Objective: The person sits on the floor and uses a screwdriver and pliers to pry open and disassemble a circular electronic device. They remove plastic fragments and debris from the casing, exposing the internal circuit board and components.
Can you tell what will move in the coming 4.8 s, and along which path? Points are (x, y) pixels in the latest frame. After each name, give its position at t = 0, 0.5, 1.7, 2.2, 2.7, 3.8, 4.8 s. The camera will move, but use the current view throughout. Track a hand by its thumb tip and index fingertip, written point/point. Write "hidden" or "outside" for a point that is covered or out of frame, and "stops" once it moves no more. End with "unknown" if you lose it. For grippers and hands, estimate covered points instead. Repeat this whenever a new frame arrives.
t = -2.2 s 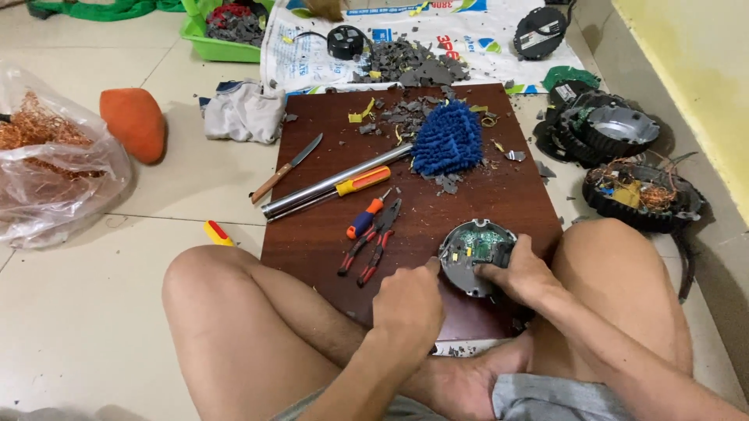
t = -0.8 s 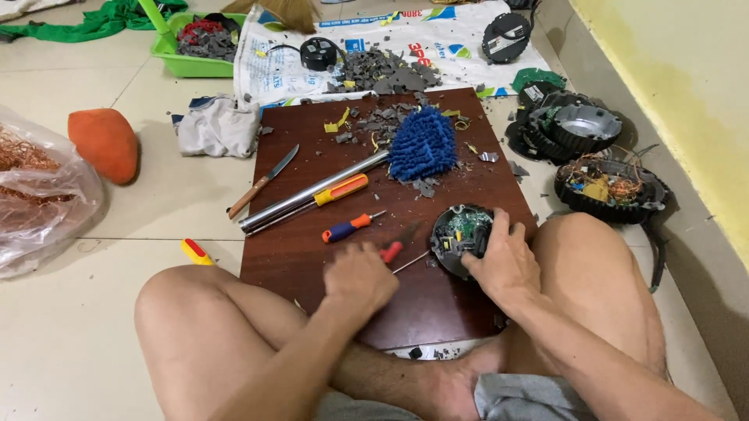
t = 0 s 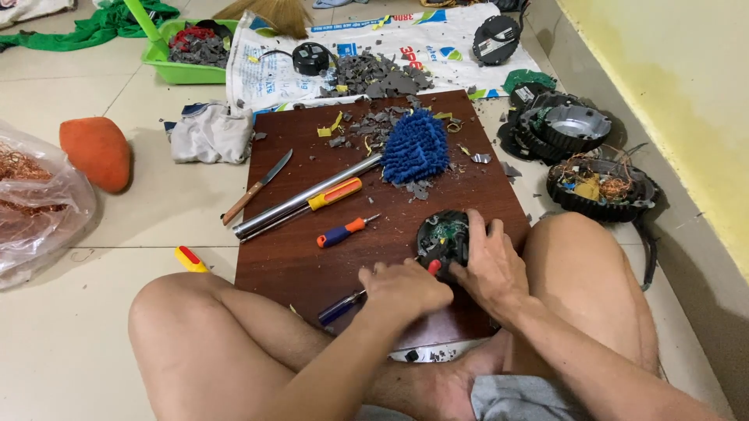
long screwdriver with dark blue handle: (351, 303) (351, 303) (351, 303) (351, 303) (351, 303) (408, 299) (437, 264)
red and black pliers: (433, 268) (428, 269) (389, 310) (367, 318) (330, 243) (287, 250) (287, 250)
left hand: (432, 290)/(407, 275) (416, 285)/(398, 265) (400, 298)/(411, 304) (372, 309)/(382, 312) (340, 271)/(314, 252) (413, 309)/(416, 303) (437, 288)/(428, 285)
right hand: (456, 268)/(472, 208) (455, 262)/(478, 211) (508, 209)/(500, 215) (595, 158)/(579, 160) (455, 263)/(489, 221) (460, 264)/(480, 220) (470, 259)/(486, 223)

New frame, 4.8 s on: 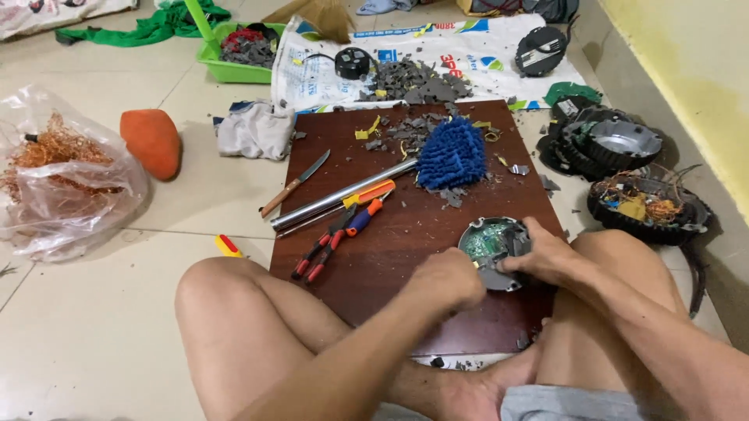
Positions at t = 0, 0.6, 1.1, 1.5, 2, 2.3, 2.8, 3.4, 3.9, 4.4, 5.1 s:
round metal casing with green circuit board: (494, 251) (499, 243) (476, 260) (475, 261) (471, 263) (477, 262) (477, 263) (473, 272) (476, 266) stops
long screwdriver with dark blue handle: (474, 268) (471, 278) (435, 294) (438, 302) (442, 293) (463, 294) (455, 301) (441, 294) (455, 306) (477, 305) (470, 310)
left hand: (472, 292)/(462, 289) (474, 293)/(484, 283) (420, 309)/(442, 291) (429, 312)/(446, 293) (439, 286)/(444, 302) (465, 314)/(467, 299) (445, 314)/(459, 291) (422, 303)/(450, 284) (445, 319)/(463, 293) (474, 302)/(485, 294) (468, 311)/(476, 296)
right hand: (503, 268)/(520, 233) (503, 259)/(530, 228) (483, 277)/(497, 230) (486, 279)/(497, 228) (485, 278)/(485, 230) (486, 276)/(496, 229) (484, 277)/(500, 237) (482, 288)/(487, 250) (484, 281)/(509, 249) (487, 282)/(515, 252) (482, 281)/(509, 256)

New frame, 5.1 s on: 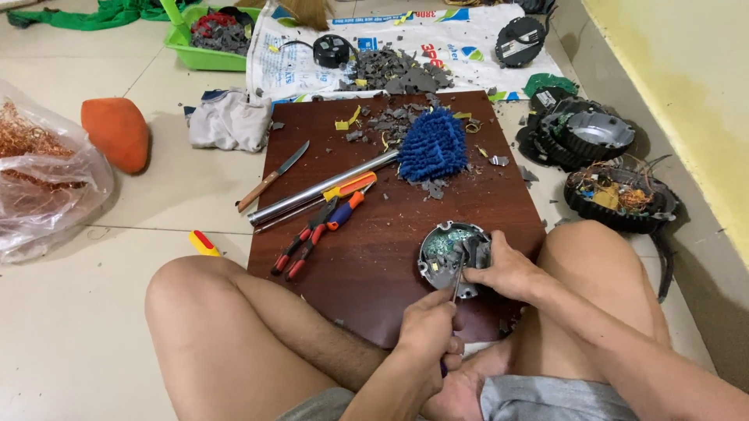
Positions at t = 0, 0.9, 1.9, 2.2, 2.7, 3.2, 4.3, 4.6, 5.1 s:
round metal casing with green circuit board: (454, 257) (458, 255) (457, 251) (456, 252) (460, 248) (478, 238) (484, 228) (486, 228) (471, 241)
long screwdriver with dark blue handle: (452, 304) (433, 281) (417, 295) (415, 292) (422, 274) (456, 280) (466, 260) (462, 260) (436, 280)
left hand: (450, 306)/(458, 290) (419, 291)/(438, 273) (403, 314)/(420, 289) (397, 308)/(420, 292) (417, 282)/(414, 290) (456, 293)/(469, 287) (477, 290)/(470, 280) (463, 272)/(474, 268) (438, 270)/(444, 254)
right hand: (464, 274)/(490, 248) (462, 273)/(494, 242) (463, 272)/(487, 228) (461, 271)/(490, 221) (469, 266)/(480, 228) (486, 258)/(507, 215) (491, 246)/(512, 211) (495, 242)/(517, 208) (479, 256)/(504, 226)

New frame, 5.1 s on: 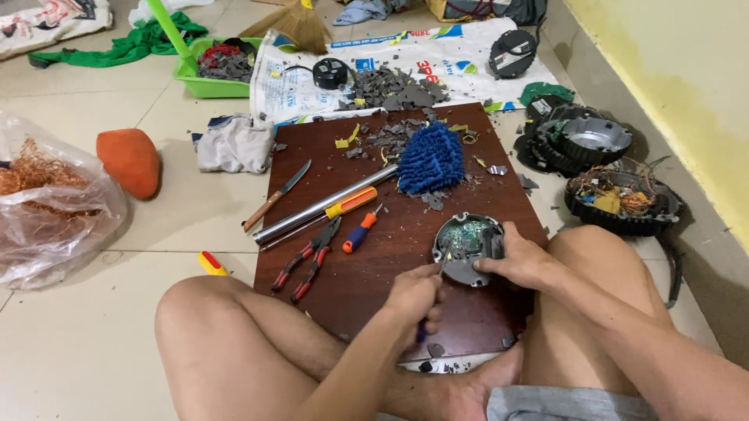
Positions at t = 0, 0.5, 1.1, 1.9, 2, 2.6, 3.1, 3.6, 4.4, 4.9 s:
round metal casing with green circuit board: (468, 249) (457, 251) (467, 246) (476, 233) (479, 233) (463, 272) (447, 268) (444, 270) (450, 278) (456, 285)
long screwdriver with dark blue handle: (434, 290) (429, 300) (444, 290) (467, 257) (467, 259) (429, 293) (381, 321) stops
left hand: (435, 280)/(441, 263) (421, 311)/(437, 292) (454, 289)/(453, 288) (475, 293)/(472, 279) (473, 285)/(469, 277) (426, 300)/(438, 284) (382, 320)/(381, 303) (385, 319)/(383, 305) (386, 320)/(383, 309) (387, 319)/(388, 312)
right hand: (477, 264)/(500, 234) (468, 274)/(482, 211) (479, 262)/(485, 210) (489, 253)/(501, 202) (490, 253)/(503, 202) (481, 279)/(472, 239) (460, 273)/(446, 233) (443, 277)/(423, 270) (440, 294)/(429, 287) (431, 294)/(421, 278)

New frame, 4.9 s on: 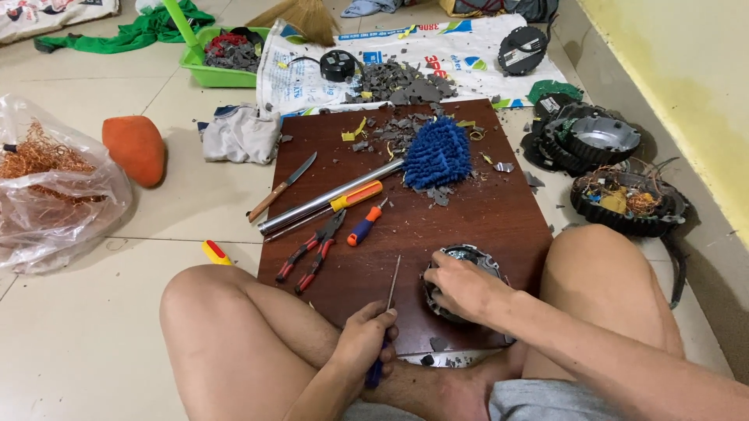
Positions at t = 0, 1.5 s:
round metal casing with green circuit board: (462, 282) (480, 248)
long screwdriver with dark blue handle: (386, 318) (412, 318)
left hand: (393, 314)/(393, 306) (415, 332)/(412, 306)
right hand: (437, 290)/(427, 274) (484, 256)/(514, 228)

